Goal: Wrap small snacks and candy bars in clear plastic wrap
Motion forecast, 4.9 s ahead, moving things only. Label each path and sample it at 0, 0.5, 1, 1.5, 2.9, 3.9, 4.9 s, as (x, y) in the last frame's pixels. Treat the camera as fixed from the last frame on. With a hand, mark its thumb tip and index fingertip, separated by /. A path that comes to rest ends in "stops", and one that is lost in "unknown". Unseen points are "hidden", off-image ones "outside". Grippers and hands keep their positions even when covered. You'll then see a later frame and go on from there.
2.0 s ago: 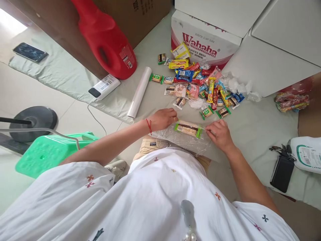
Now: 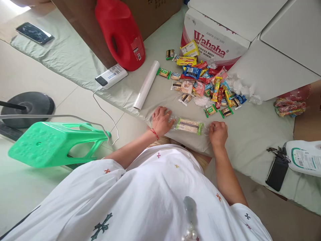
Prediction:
clear plastic wrap sheet: (189, 127) (190, 126) (196, 128) (197, 127) (196, 127) (197, 128) (192, 122)
left hand: (173, 120)/(171, 113) (179, 116)/(174, 118) (184, 129)/(189, 123) (186, 127)/(188, 122) (187, 127)/(189, 122) (186, 127)/(190, 123) (186, 124)/(191, 116)
right hand: (212, 124)/(210, 124) (186, 127)/(184, 122) (209, 124)/(209, 120) (214, 129)/(215, 131) (215, 131)/(216, 132) (206, 130)/(209, 131) (189, 132)/(189, 122)

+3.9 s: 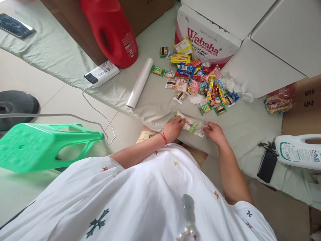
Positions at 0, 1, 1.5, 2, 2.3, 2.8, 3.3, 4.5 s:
green-edged cracker packets: (187, 124) (187, 119) (188, 120) (187, 121) (188, 121) (190, 121) (195, 118) (234, 140)
clear plastic wrap sheet: (192, 126) (187, 120) (188, 121) (187, 121) (188, 121) (190, 121) (195, 118) (234, 140)
left hand: (182, 125)/(185, 121) (181, 122)/(186, 114) (184, 123)/(190, 120) (185, 128)/(191, 118) (186, 121)/(193, 115) (188, 127)/(191, 116) (192, 126)/(189, 117) (188, 132)/(187, 129)
right hand: (201, 128)/(203, 129) (185, 130)/(184, 120) (183, 132)/(183, 122) (192, 121)/(191, 112) (191, 123)/(191, 115) (188, 127)/(189, 115) (195, 126)/(199, 107) (241, 135)/(244, 136)

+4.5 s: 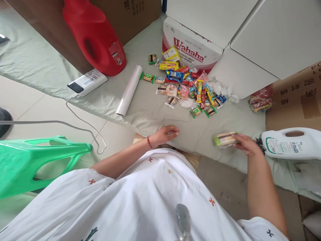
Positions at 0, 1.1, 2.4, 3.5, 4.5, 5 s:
green-edged cracker packets: (226, 139) (264, 110) stops
clear plastic wrap sheet: (226, 139) (264, 110) stops
clear plastic wrap sheet: (187, 103) (187, 103) (217, 119) (202, 125) (198, 135) (200, 132)
left hand: (181, 135)/(180, 133) (171, 123)/(172, 126) unknown
right hand: (231, 134)/(234, 135) (193, 109)/(191, 106) (222, 121)/(220, 126) (201, 129)/(201, 129) (204, 136)/(203, 137) (206, 128)/(205, 132)

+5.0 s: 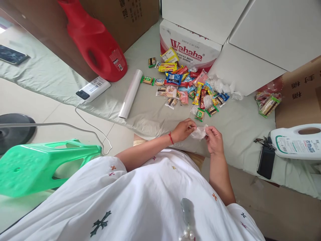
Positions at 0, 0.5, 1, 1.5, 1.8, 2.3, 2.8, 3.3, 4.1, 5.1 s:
clear plastic wrap sheet: (199, 133) (202, 135) (196, 128) (194, 137) (195, 135) (194, 134) (194, 129) (193, 126) (184, 124) (185, 123)
left hand: (197, 128)/(195, 129) (199, 136)/(199, 129) (190, 119)/(188, 122) (195, 133)/(194, 128) (193, 125)/(189, 130) (192, 123)/(186, 129) (187, 118)/(183, 125) (184, 115)/(180, 123) (176, 112)/(177, 118) (178, 113)/(176, 120)
right hand: (206, 128)/(206, 132) (212, 129)/(212, 132) (199, 131)/(200, 131) (199, 135)/(199, 136) (202, 136)/(203, 139) (207, 128)/(205, 130) (210, 128)/(210, 131) (213, 127)/(211, 131) (186, 133)/(188, 136) (200, 131)/(199, 132)

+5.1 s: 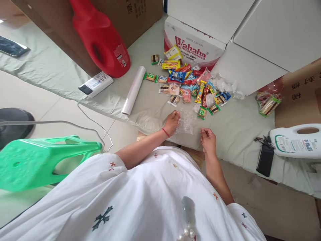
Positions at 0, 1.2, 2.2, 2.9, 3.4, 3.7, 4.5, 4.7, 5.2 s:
clear plastic wrap sheet: (187, 120) (183, 119) (175, 116) (182, 121) (188, 124) (190, 130) (190, 121) (199, 128) (192, 134)
left hand: (181, 110)/(179, 117) (175, 111)/(174, 117) (168, 108)/(166, 114) (173, 110)/(171, 117) (169, 108)/(166, 116) (177, 115)/(175, 120) (182, 108)/(177, 111) (178, 110)/(175, 117) (180, 118)/(176, 124)
right hand: (202, 129)/(201, 130) (203, 138)/(201, 138) (211, 166)/(209, 168) (193, 129)/(196, 136) (217, 138)/(219, 144) (208, 125)/(208, 120) (210, 136)/(205, 138) (206, 151)/(199, 151) (206, 132)/(198, 131)

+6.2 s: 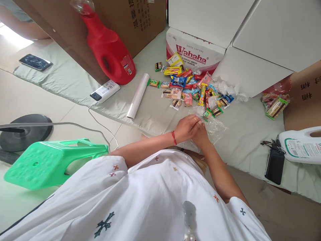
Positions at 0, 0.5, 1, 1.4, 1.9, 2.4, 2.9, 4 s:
clear plastic wrap sheet: (209, 133) (196, 129) (195, 130) (191, 129) stops
yellow candy bar: (203, 94) (203, 94) (203, 94) (203, 94) (217, 78) (207, 101) (196, 126) (191, 132)
left hand: (202, 124)/(201, 128) (188, 118)/(185, 121) (178, 132)/(184, 120) (177, 136)/(183, 123) (176, 136)/(183, 125) (176, 137)/(183, 125) (174, 137)/(182, 119) (174, 137)/(181, 119)
right hand: (190, 128)/(187, 122) (199, 130)/(193, 125) (208, 144)/(209, 134) (216, 121)/(214, 119) (211, 87)/(214, 86) (191, 88)/(192, 84) (197, 128)/(196, 126) (194, 92)/(192, 92)

